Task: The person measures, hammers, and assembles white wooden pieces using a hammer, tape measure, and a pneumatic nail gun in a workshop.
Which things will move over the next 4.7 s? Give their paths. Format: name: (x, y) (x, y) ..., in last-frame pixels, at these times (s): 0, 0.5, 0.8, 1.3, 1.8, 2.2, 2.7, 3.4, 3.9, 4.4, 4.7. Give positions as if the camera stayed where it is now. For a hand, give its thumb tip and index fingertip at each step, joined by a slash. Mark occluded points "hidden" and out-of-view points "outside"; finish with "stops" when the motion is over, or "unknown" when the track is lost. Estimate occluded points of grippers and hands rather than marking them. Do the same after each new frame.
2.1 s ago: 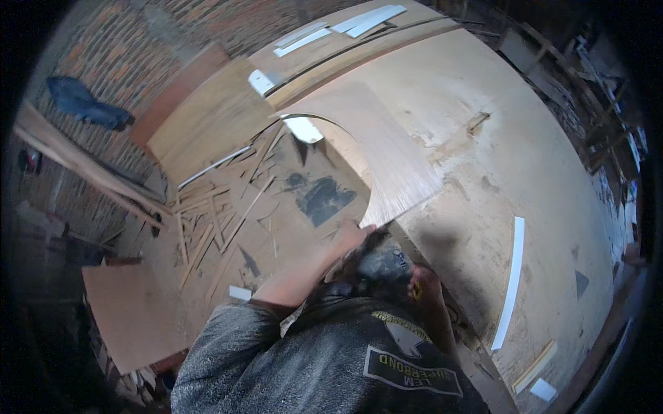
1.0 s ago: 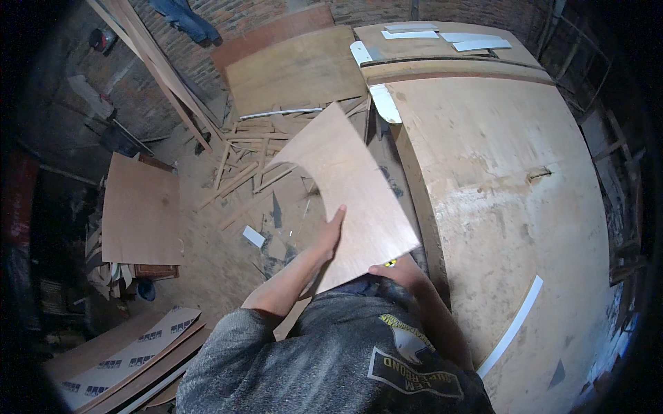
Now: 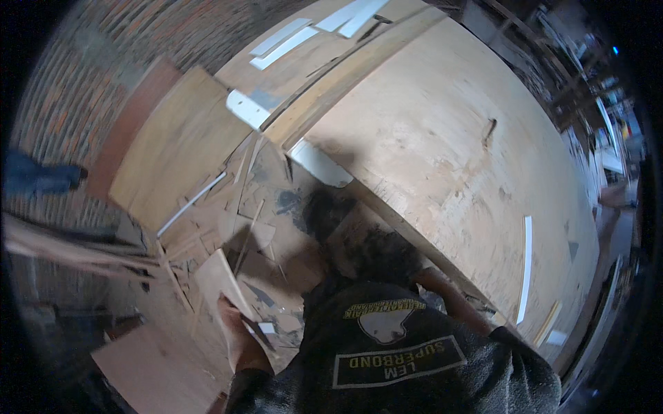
plywood offcut with curved cutout: (223, 292) (234, 230) stops
large wooden T-square with white head: (337, 78) (337, 78) (337, 78) (363, 69) (360, 56) (406, 73) (485, 132) (451, 138) (459, 114) (459, 114) (455, 103)
yellow tape measure: hidden hidden hidden hidden (339, 202) (408, 253) (458, 255) (451, 252) (482, 221) stops
left hand: (237, 296)/(237, 291) (201, 214)/(203, 225) (228, 161)/(228, 174) (236, 104)/(242, 116) (222, 88)/(226, 98) (262, 145)/(259, 133) (354, 199)/(362, 201) (331, 193)/(326, 191) (336, 74)/(335, 79) (367, 51)/(359, 46) (358, 43)/(353, 41)
right hand: (411, 279)/(415, 283) (407, 256)/(409, 259) (391, 216)/(387, 218) (330, 214)/(334, 210) (339, 184)/(331, 192) (405, 230)/(398, 239) (432, 241)/(443, 244) (459, 237)/(456, 227) (471, 228)/(492, 226) (419, 284)/(428, 282) (410, 237)/(416, 231)

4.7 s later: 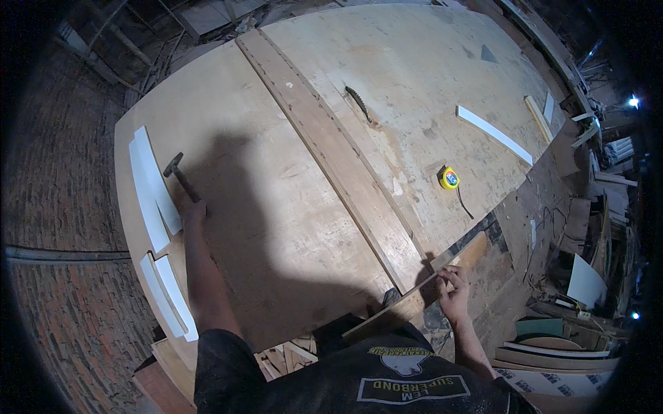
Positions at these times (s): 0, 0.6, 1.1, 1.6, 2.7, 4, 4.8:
large wooden T-square with white head: (334, 155) (372, 173) (371, 201) (371, 197) (368, 196) (334, 254) (328, 254)
hammer: (182, 179) (438, 236) (491, 215) (439, 216) (422, 238) (322, 144) (309, 133)
left hand: (196, 203)/(191, 207) (402, 301)/(383, 281) (422, 309)/(421, 323) (414, 295)/(418, 293) (411, 299)/(413, 292) (397, 400)/(391, 391) (400, 400)/(395, 390)
right hand: (442, 280)/(440, 273) (428, 216)/(416, 209) (476, 205)/(465, 197) (445, 220)/(439, 216) (428, 237)/(414, 232) (339, 157)/(325, 140) (328, 153)/(316, 131)

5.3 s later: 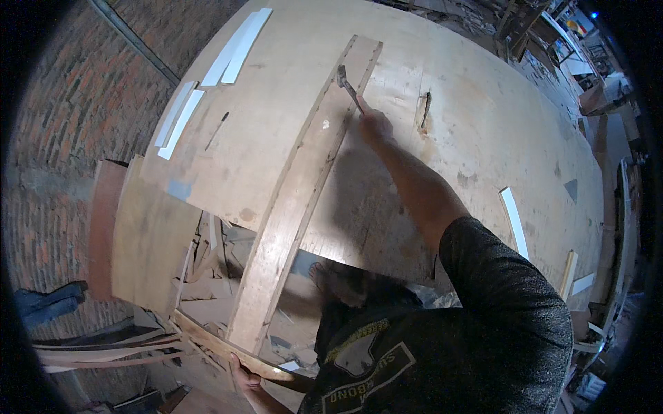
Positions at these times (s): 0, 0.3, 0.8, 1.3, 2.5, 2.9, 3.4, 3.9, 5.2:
large wooden T-square with white head: (298, 186) (298, 176) (298, 135) (312, 69) (369, 147) (370, 133) (377, 136) (377, 136) (355, 139)
yellow tape measure: (445, 225) (445, 225) (445, 225) (448, 233) hidden hidden (398, 285) (424, 246) (456, 141)
hammer: (352, 93) (351, 95) (484, 189) (482, 199) stops
left hand: (230, 355)/(238, 346) (230, 353)/(240, 346) (213, 313)/(225, 307) (248, 197)/(224, 178) (315, 281)/(336, 266) (319, 263)/(339, 249) (370, 274)/(368, 264) (330, 222)/(330, 218) (268, 243)/(273, 243)
right hand: (364, 116)/(360, 95) (369, 117)/(364, 102) (478, 208)/(483, 197) (436, 237)/(443, 228) (391, 296)/(383, 302) (389, 284)/(385, 289) (380, 293)/(396, 259) (410, 250)/(409, 243) (447, 137)/(449, 137)

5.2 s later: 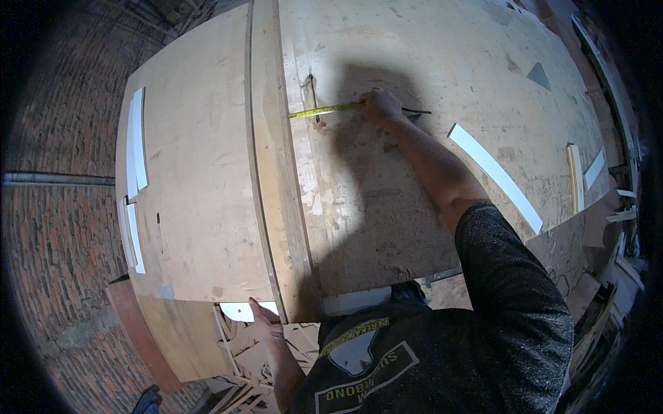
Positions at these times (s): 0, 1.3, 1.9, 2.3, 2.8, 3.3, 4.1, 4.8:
left hand: (250, 301)/(257, 295) (253, 301)/(260, 296) (254, 300)/(262, 302) (254, 300)/(260, 308) (254, 301)/(261, 298) (255, 300)/(261, 296) (256, 300)/(260, 296) (256, 300)/(263, 301)

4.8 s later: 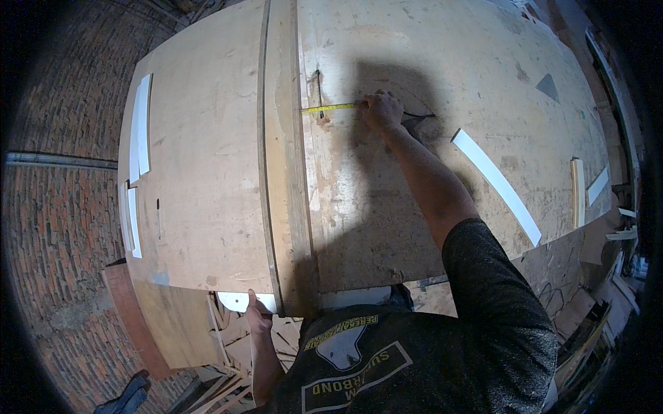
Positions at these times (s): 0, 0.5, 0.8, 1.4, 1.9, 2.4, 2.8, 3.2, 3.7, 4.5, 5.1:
large wooden T-square with white head: (281, 155) (282, 155) (283, 156) (285, 157) (289, 155) (301, 158) (289, 153) (290, 136) stops
yellow tape measure: (370, 105) (367, 104) (367, 104) (367, 105) (385, 118) (402, 226) (414, 237) stops
hammer: (412, 126) (412, 126) (412, 126) (412, 126) (412, 126) (412, 126) (425, 153) (332, 233) (303, 265) (344, 153) (296, 10)
left hand: (250, 291)/(257, 292) (249, 291)/(256, 288) (249, 291)/(255, 288) (251, 291)/(256, 288) (248, 292)/(257, 289) (241, 295)/(246, 288) (311, 274)/(260, 283) (318, 257)/(267, 272) (318, 257)/(267, 271) (322, 228)/(263, 238) (310, 170)/(261, 168)
right hand: (359, 106)/(364, 101) (360, 105)/(364, 101) (359, 106)/(364, 102) (362, 107)/(365, 102) (372, 121)/(375, 113) (396, 223)/(408, 200) (427, 159)/(431, 149) (370, 229)/(354, 212) (347, 249)/(323, 243) (374, 173)/(365, 161) (316, 35)/(309, 20)

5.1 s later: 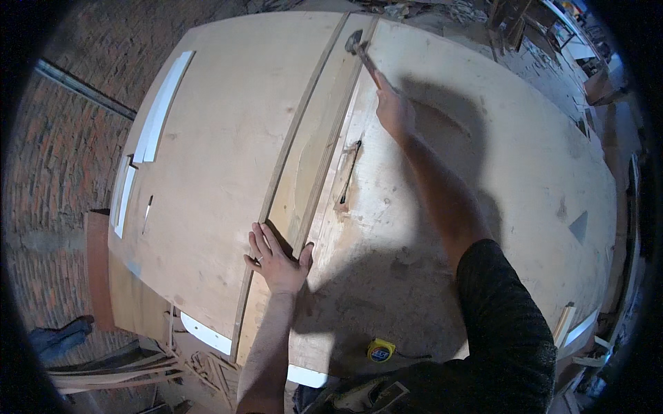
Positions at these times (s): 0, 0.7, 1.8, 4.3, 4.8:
hammer: (367, 62) (355, 62) (491, 157) stops
long white strip: (470, 343) (470, 343) (470, 343) (463, 361) (453, 352)
left hand: (310, 247)/(261, 226) (311, 247)/(262, 226) (362, 312)/(343, 284) (424, 374)/(447, 365) (418, 381)/(405, 379)
right hand: (378, 94)/(377, 73) (370, 88)/(367, 68) outside (439, 373)/(436, 369) (443, 370)/(438, 367)

